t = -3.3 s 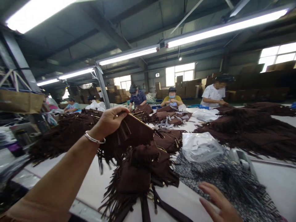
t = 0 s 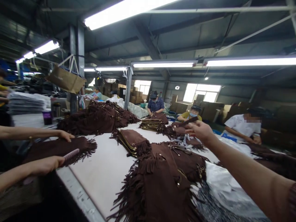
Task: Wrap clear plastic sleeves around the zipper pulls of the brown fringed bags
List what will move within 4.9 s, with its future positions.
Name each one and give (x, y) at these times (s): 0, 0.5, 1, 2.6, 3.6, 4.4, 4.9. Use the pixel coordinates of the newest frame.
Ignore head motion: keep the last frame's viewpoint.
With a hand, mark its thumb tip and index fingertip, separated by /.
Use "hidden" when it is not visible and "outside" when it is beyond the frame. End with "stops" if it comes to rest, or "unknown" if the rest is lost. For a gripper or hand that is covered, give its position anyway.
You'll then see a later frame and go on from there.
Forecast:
brown fringed bag: (156, 188) (156, 188) (162, 203) (171, 206) hidden hidden (173, 213)

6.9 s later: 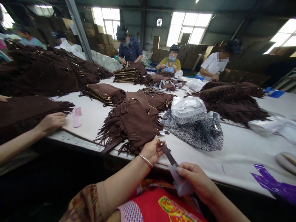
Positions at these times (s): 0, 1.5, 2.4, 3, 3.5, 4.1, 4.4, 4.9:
clear plastic sleeve: (180, 180) (173, 164) (170, 160) (163, 163) (160, 165) (161, 159) (158, 162) (153, 167)
left hand: (158, 136)/(162, 140) (160, 136)/(161, 137) (159, 139)/(160, 140) (157, 140)/(159, 144) (161, 151)/(162, 152) (164, 153)/(163, 155) (158, 148)/(163, 156) (157, 152)/(161, 158)
right hand: (177, 169)/(178, 176) (167, 143)/(166, 149) (159, 135)/(159, 138) (158, 135)/(159, 138) (160, 135)/(161, 138) (161, 135)/(162, 138) (160, 135)/(162, 138) (166, 139)/(163, 136)

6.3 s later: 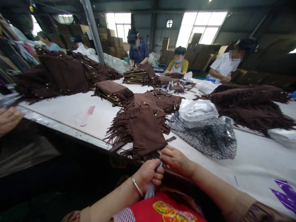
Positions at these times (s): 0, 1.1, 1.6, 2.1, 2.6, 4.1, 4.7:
clear plastic sleeve: (154, 179) hidden hidden (165, 156) (165, 156) (159, 169) (162, 165)
small piece of clear tape: hidden (231, 130) (228, 139) hidden hidden hidden hidden
right hand: (161, 162)/(162, 163) (230, 128)/(229, 130) (228, 139)/(225, 141) unknown

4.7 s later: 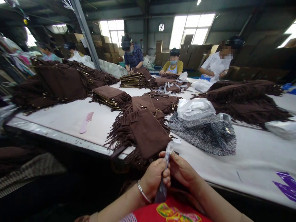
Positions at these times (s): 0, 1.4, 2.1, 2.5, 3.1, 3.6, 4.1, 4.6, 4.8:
brown fringed bag: (148, 134) (145, 132) (143, 129) (143, 129) (145, 133) (145, 133) stops
clear plastic sleeve: (165, 165) (157, 177) hidden hidden (157, 176) (157, 178) (156, 178) stops
clear plastic sleeve: hidden hidden (190, 104) (184, 107) (177, 161) (177, 157) (171, 150) (171, 143) (168, 147)
left hand: (167, 158)/(169, 165) (174, 140)/(176, 148) (172, 140)/(171, 147) (171, 141)/(171, 147) (172, 143)/(173, 145) (172, 146)/(173, 147) (175, 147)/(176, 153) (174, 147)/(176, 147) (171, 146)/(170, 148)
right hand: (169, 153)/(162, 154) (176, 145)/(175, 148) (191, 110)/(189, 112) (186, 110)/(185, 113) (182, 159)/(184, 163) (178, 154)/(179, 154) (171, 142)/(173, 141) (172, 137)/(171, 139) (167, 140)/(168, 145)

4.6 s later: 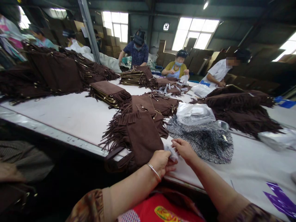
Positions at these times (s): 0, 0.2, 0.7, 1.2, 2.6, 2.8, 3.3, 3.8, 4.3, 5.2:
brown fringed bag: (142, 139) (143, 138) (140, 137) (142, 136) (142, 137) (143, 137) (141, 143) stops
clear plastic sleeve: (151, 185) (151, 185) (148, 193) (148, 192) hidden hidden hidden hidden hidden hidden
clear plastic sleeve: (170, 149) (166, 153) (156, 160) (159, 164) (160, 164) (160, 164) (158, 173) (155, 175) (154, 171) (156, 172)
left hand: (172, 153)/(174, 153) (169, 152)/(169, 154) (163, 162)/(155, 156) (157, 163)/(153, 167) (162, 153)/(157, 166) (162, 153)/(156, 166) (157, 169)/(150, 178) (157, 173)/(150, 182) (155, 164)/(153, 177) (155, 164)/(151, 176)
right hand: (171, 142)/(170, 144) (166, 146)/(167, 150) (156, 151)/(160, 156) (161, 154)/(161, 158) (165, 158)/(165, 163) (164, 157)/(164, 164) (159, 171)/(163, 179) (157, 172)/(153, 176) (158, 164)/(158, 170) (162, 169)/(161, 169)

